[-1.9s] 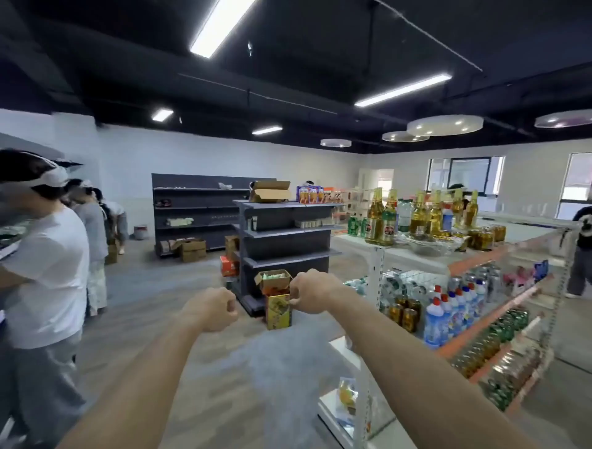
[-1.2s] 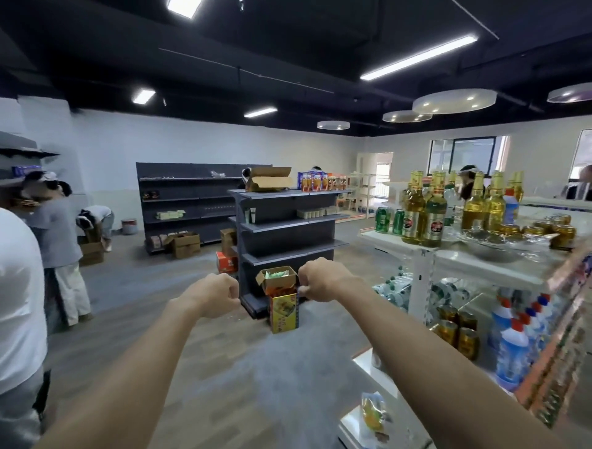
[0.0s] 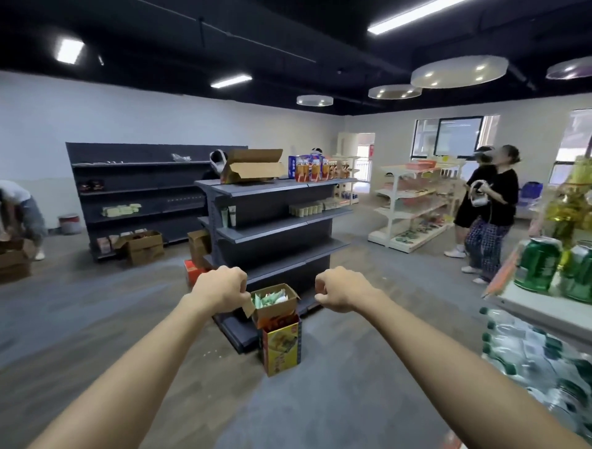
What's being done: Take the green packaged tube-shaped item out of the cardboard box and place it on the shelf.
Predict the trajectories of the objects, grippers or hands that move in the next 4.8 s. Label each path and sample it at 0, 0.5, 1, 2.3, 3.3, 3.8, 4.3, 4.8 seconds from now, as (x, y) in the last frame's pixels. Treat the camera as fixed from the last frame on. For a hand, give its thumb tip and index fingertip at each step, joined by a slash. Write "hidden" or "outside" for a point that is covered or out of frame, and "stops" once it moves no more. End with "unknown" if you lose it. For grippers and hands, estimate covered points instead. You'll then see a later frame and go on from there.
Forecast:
light green tube with dark top: hidden hidden hidden (274, 298) (274, 298) (274, 298) (274, 297) (277, 286)
left hand: (249, 292)/(241, 293) (257, 243)/(254, 242) (255, 226)/(253, 227) (267, 252)/(266, 253) (267, 290)/(265, 291) (267, 295)/(265, 294) (268, 296)/(265, 296) (269, 290)/(265, 291)
right hand: (316, 294)/(319, 293) (304, 243)/(306, 243) (288, 219)/(290, 220) (283, 247)/(283, 249) (277, 288)/(279, 291) (272, 293)/(276, 297) (270, 294)/(275, 299) (276, 285)/(280, 286)

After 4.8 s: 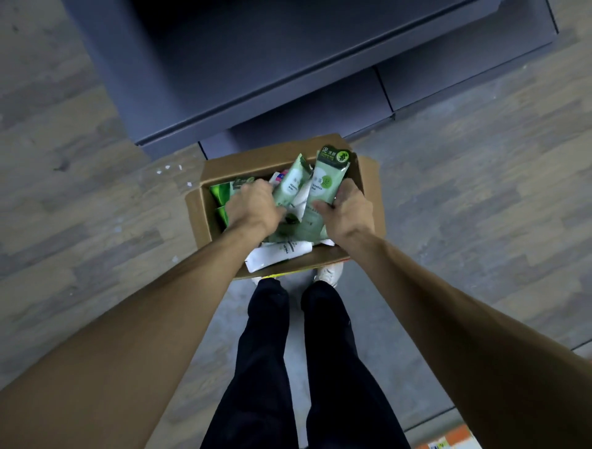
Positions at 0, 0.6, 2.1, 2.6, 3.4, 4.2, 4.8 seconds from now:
light green tube with dark top: (291, 183) (290, 149) hidden hidden hidden hidden hidden
light green tube with dark top: (322, 190) (349, 155) hidden hidden hidden hidden hidden
left hand: (286, 206)/(272, 196) (293, 185)/(282, 160) unknown
right hand: (317, 201)/(334, 196) (341, 185)/(358, 155) unknown

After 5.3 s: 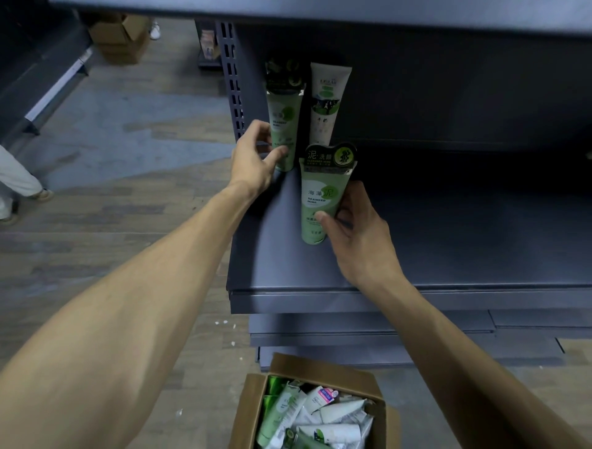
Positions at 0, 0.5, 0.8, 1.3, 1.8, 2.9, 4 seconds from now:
light green tube with dark top: (323, 193) (322, 194) (323, 196) (311, 183) (291, 148) (284, 134) (328, 177)
left hand: (281, 149)/(277, 139) (282, 158)/(265, 139) (288, 227)/(297, 209) (291, 223)/(297, 203) (254, 194)/(255, 177) (230, 220)/(232, 201) outside/(405, 423)
right hand: (323, 217)/(328, 198) (322, 214)/(327, 196) (320, 216)/(329, 195) (306, 220)/(315, 205) (293, 183)/(301, 171) (285, 181)/(308, 163) (470, 435)/(479, 402)

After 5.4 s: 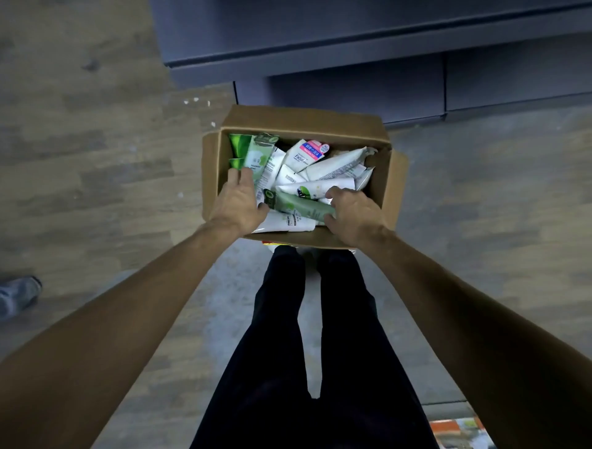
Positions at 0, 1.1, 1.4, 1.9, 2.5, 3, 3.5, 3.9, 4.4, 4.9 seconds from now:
light green tube with dark top: (256, 159) (263, 157) (261, 157) (258, 154) (231, 161) (114, 79) hidden hidden hidden hidden
light green tube with dark top: (299, 206) (293, 207) (297, 206) (320, 179) (333, 157) (324, 52) outside hidden hidden hidden
left hand: (265, 205)/(250, 179) (257, 181)/(240, 169) (261, 179)/(241, 170) (263, 185)/(238, 178) (254, 196)/(221, 176) (160, 143)/(116, 104) unknown
right hand: (325, 214)/(329, 196) (313, 213)/(312, 192) (320, 206)/(315, 195) (333, 209)/(337, 196) (344, 213)/(348, 177) (336, 132)/(352, 50) unknown

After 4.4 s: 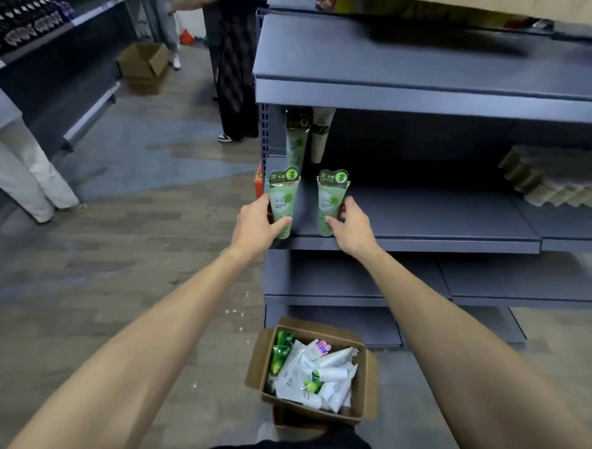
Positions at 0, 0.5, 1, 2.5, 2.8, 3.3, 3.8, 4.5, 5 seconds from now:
light green tube with dark top: (283, 202) (286, 184) (309, 162) (308, 141) (310, 142) (316, 146) stops
light green tube with dark top: (330, 201) (333, 199) (332, 199) (324, 185) (325, 185) (324, 184) (319, 183) (302, 175) (298, 168)
left hand: (289, 220)/(279, 208) (292, 206)/(284, 196) (298, 190)/(291, 183) (296, 171)/(289, 161) (297, 171)/(290, 163) (287, 197)/(281, 178) (278, 204)/(275, 190) (273, 209)/(271, 196) (274, 219)/(274, 202)
right hand: (327, 219)/(333, 210) (330, 216)/(334, 209) (329, 215)/(334, 210) (324, 200)/(328, 193) (324, 200)/(328, 193) (324, 199)/(327, 191) (319, 200)/(324, 189) (301, 192)/(307, 181) (300, 185)/(307, 175)

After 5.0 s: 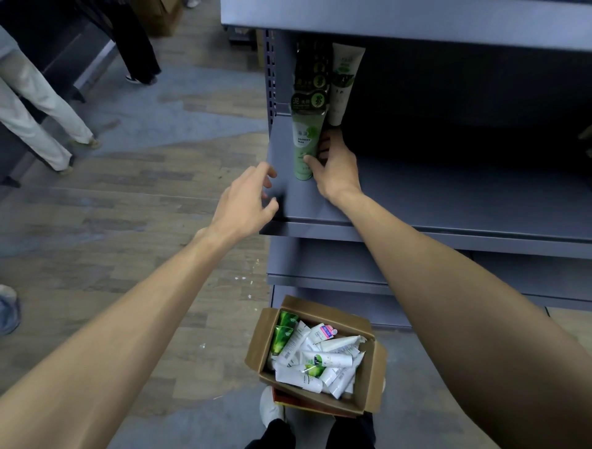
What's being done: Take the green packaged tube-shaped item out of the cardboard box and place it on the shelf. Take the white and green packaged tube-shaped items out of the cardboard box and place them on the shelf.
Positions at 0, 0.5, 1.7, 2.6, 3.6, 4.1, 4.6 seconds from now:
left hand: (272, 200)/(274, 178) (266, 198)/(266, 181) (290, 193)/(291, 174) (355, 286)/(354, 275) (318, 379)/(315, 372) (290, 375)/(290, 362) (295, 378)/(292, 363)
right hand: (309, 156)/(319, 142) (306, 150)/(319, 135) (345, 173)/(365, 149) (390, 288)/(399, 275) (351, 368)/(356, 358) (340, 367)/(339, 353) (331, 367)/(330, 350)

